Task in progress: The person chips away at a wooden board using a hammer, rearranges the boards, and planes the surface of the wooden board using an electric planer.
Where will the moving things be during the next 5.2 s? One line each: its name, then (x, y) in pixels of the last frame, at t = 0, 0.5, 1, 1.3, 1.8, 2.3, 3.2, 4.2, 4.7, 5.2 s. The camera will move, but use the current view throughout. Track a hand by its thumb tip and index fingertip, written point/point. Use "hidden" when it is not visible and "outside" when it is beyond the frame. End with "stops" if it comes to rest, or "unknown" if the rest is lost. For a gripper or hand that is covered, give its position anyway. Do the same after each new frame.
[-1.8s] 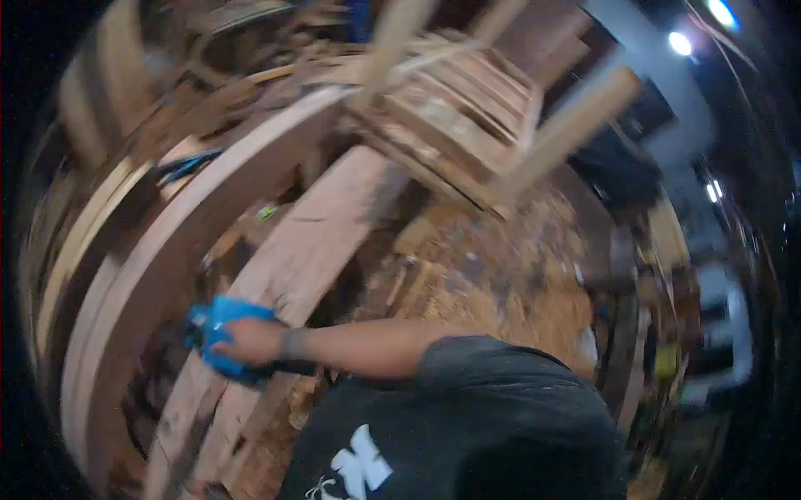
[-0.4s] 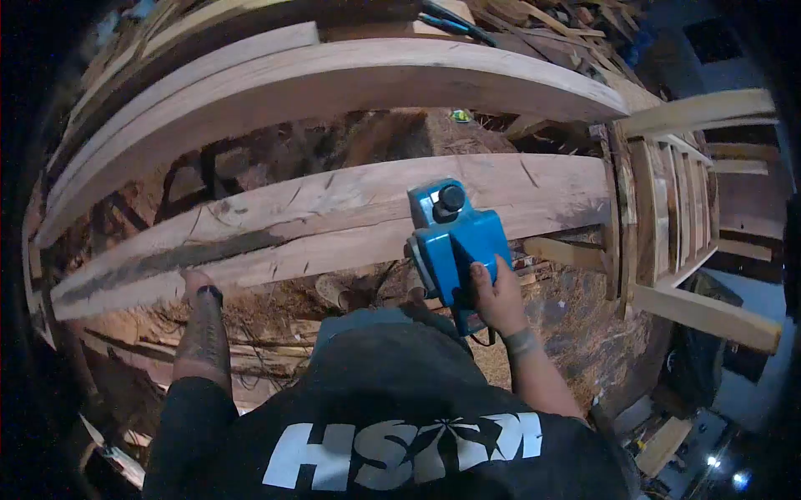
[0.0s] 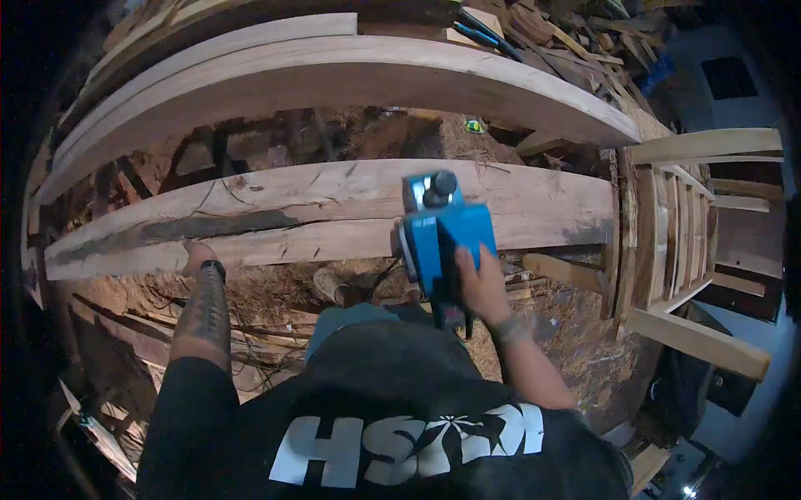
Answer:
blue electric planer: (446, 242) (456, 227) (485, 208) (516, 252) (546, 263) (558, 223) (569, 255) (555, 244) (538, 209) (522, 210)
left hand: (208, 240)/(198, 253) (203, 254)/(191, 249) (192, 238)/(191, 250) (181, 237)/(185, 247) (359, 179)/(340, 152) (390, 179)/(367, 153) stops
right hand: (459, 249)/(462, 251) (460, 230)/(468, 233) (505, 210)/(506, 218) (536, 254)/(533, 259) (558, 266)/(554, 269) (573, 223)/(566, 229) (590, 258)/(584, 260) (567, 246)/(557, 249) (552, 211)/(544, 216) (536, 210)/(531, 218)

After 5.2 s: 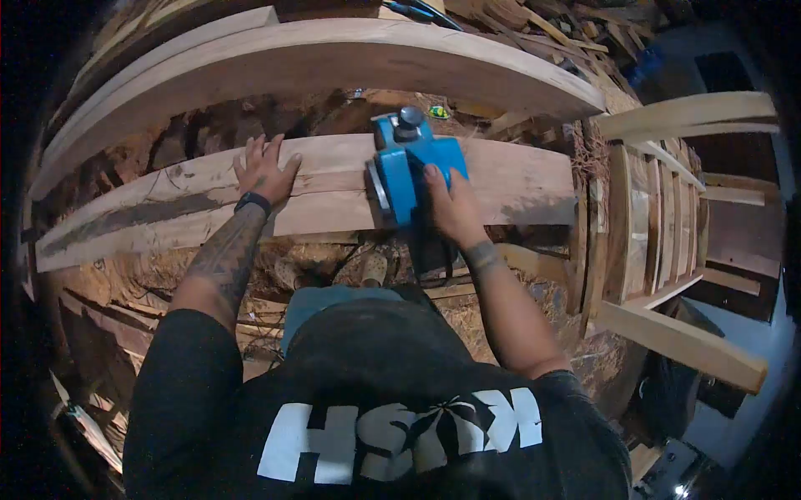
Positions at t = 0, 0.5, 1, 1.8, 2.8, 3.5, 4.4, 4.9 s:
blue electric planer: (419, 176) (430, 203) (412, 232) (341, 171) (334, 228) (281, 198) (255, 231) (195, 222)
left hand: (297, 158)/(277, 136) (297, 158)/(276, 136) (291, 158)/(276, 134) (183, 182)/(163, 183) (182, 181)/(161, 183) (183, 183)/(161, 184) (168, 196)/(148, 193) (130, 202)/(119, 198)
right hand: (432, 174)/(436, 186) (443, 204)/(449, 210) (425, 239)/(430, 243) (348, 166)/(360, 176) (347, 231)/(357, 236) (292, 201)/(304, 207) (260, 230)/(274, 234) (194, 225)/(215, 230)

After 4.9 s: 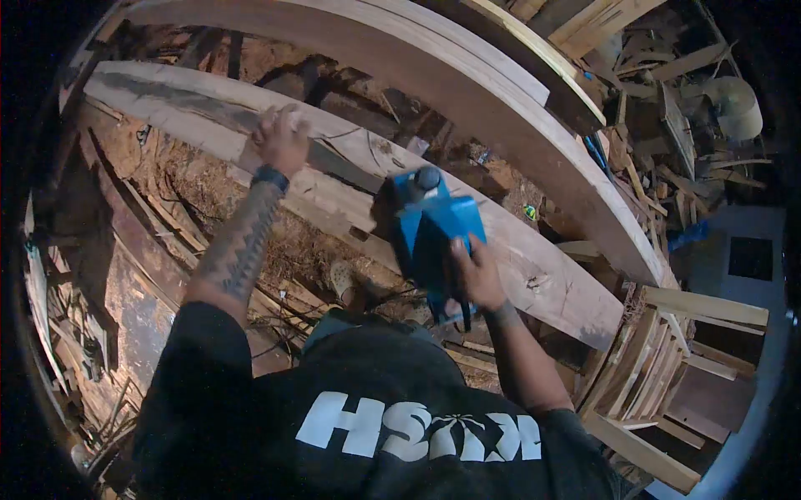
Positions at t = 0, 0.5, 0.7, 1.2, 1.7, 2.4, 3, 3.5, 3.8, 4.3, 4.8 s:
blue electric planer: (439, 234) (402, 181) (435, 240) (425, 212) (420, 184) (422, 218) (436, 242) (458, 221) (463, 286) (467, 276) (481, 272)
left hand: (308, 127)/(293, 111) (412, 133)/(395, 131) (434, 190)/(414, 186) (432, 154)/(408, 155) (440, 143)/(420, 137) (442, 176)/(429, 167) (458, 202)/(443, 193) (482, 183)/(468, 174) (487, 244)/(479, 233) (489, 232)/(479, 222) (504, 238)/(495, 225)
right hand: (452, 243)/(451, 254) (411, 176)/(415, 187) (441, 253)/(440, 245) (441, 217)/(435, 211) (432, 184)/(430, 193) (433, 222)/(432, 230) (441, 256)/(446, 254) (473, 226)/(469, 233) (475, 297)/(475, 291) (482, 282)/(476, 280) (491, 279)/(489, 280)

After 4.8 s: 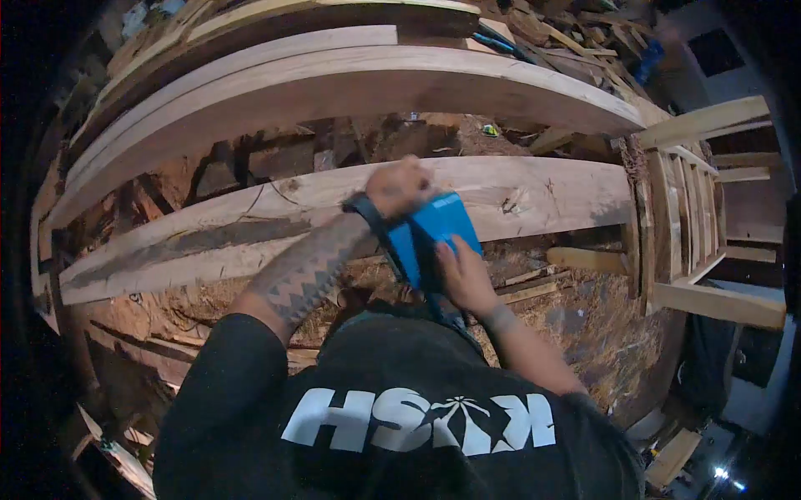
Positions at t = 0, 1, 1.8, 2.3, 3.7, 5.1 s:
blue electric planer: (431, 239) (371, 215) (294, 256) (282, 259) (263, 235) (291, 276)
left hand: (435, 192)/(422, 184) (358, 164)/(347, 154) (264, 209)/(261, 204) (256, 217)/(253, 209) (250, 183)/(244, 181) (239, 228)/(240, 211)
right hand: (436, 244)/(443, 241) (382, 218)/(387, 228) (293, 260)/(303, 253) (284, 260)/(297, 251) (246, 238)/(263, 241) (305, 284)/(314, 294)

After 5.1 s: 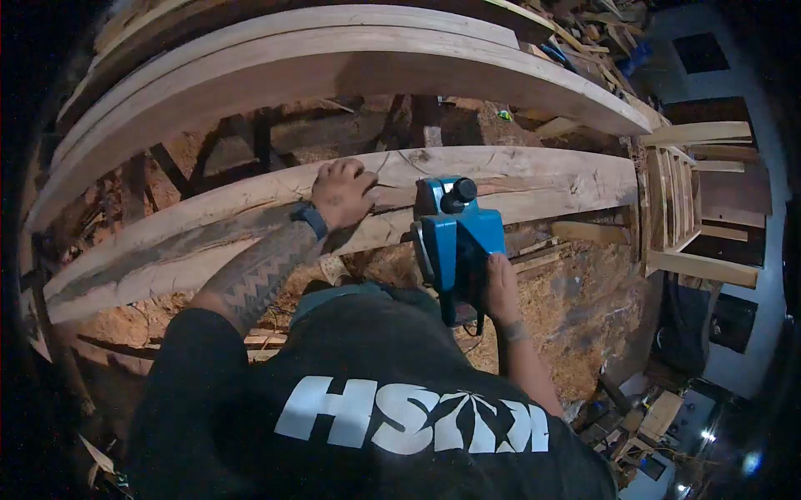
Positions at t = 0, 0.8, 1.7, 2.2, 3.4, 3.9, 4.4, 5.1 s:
blue electric planer: (458, 245) (480, 192) (505, 235) (489, 215) (280, 234) (483, 211) (430, 204) (279, 224)
left hand: (372, 197)/(369, 179) (378, 184)/(367, 155) (380, 183)/(369, 154) (497, 164)/(491, 151) (242, 199)/(235, 199) (474, 173)/(462, 166) (404, 180)/(400, 166) (237, 197)/(231, 188)
right hand: (488, 250)/(481, 260) (505, 194)/(499, 202) (532, 239)/(523, 245) (512, 209)/(502, 221) (270, 242)/(290, 238) (513, 211)/(505, 216) (452, 203)/(447, 200) (262, 229)/(284, 230)

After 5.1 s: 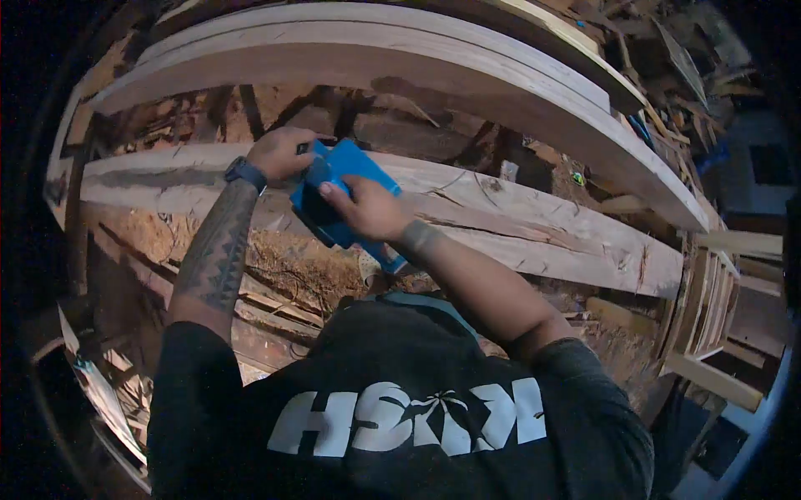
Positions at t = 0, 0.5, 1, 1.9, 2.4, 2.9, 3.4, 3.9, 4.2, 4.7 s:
blue electric planer: (343, 195) (526, 253) (546, 248) (326, 189) (430, 221) (567, 259) (477, 225) (406, 212) (370, 201) (375, 197)
left hand: (313, 155)/(310, 145) (520, 212)/(517, 199) (543, 211)/(541, 202) (297, 154)/(289, 148) (404, 184)/(396, 167) (564, 224)/(562, 214) (459, 183)/(446, 174) (380, 169)/(369, 162) (341, 162)/(330, 156) (341, 135)/(326, 137)
right hand: (328, 190)/(346, 201) (548, 263)/(544, 257) (569, 261)/(563, 254) (310, 184)/(331, 198) (436, 223)/(438, 226) (594, 264)/(587, 269) (498, 227)/(492, 232) (416, 209)/(423, 212) (366, 198)/(380, 211) (367, 196)/(382, 203)

